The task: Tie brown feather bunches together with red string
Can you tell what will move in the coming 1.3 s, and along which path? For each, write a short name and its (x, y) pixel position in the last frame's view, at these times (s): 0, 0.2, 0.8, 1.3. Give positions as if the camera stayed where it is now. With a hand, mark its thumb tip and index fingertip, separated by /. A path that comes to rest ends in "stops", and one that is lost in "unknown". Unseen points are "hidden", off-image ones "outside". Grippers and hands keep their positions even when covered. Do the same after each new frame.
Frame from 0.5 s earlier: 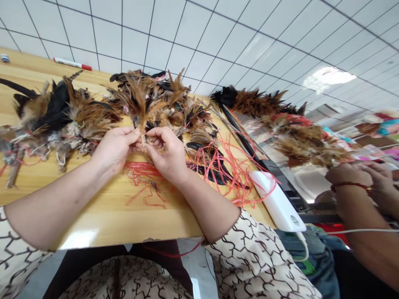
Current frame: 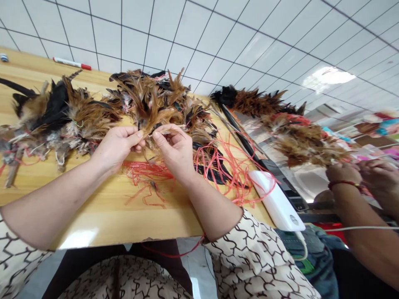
brown and black feather bunch: (150, 112) (150, 112) (135, 105) (149, 110)
left hand: (149, 134)/(145, 140) (152, 135)/(150, 141) (140, 127)/(140, 134) (151, 129)/(148, 136)
right hand: (151, 130)/(155, 135) (147, 133)/(152, 137) (153, 133)/(150, 134) (160, 145)/(158, 148)

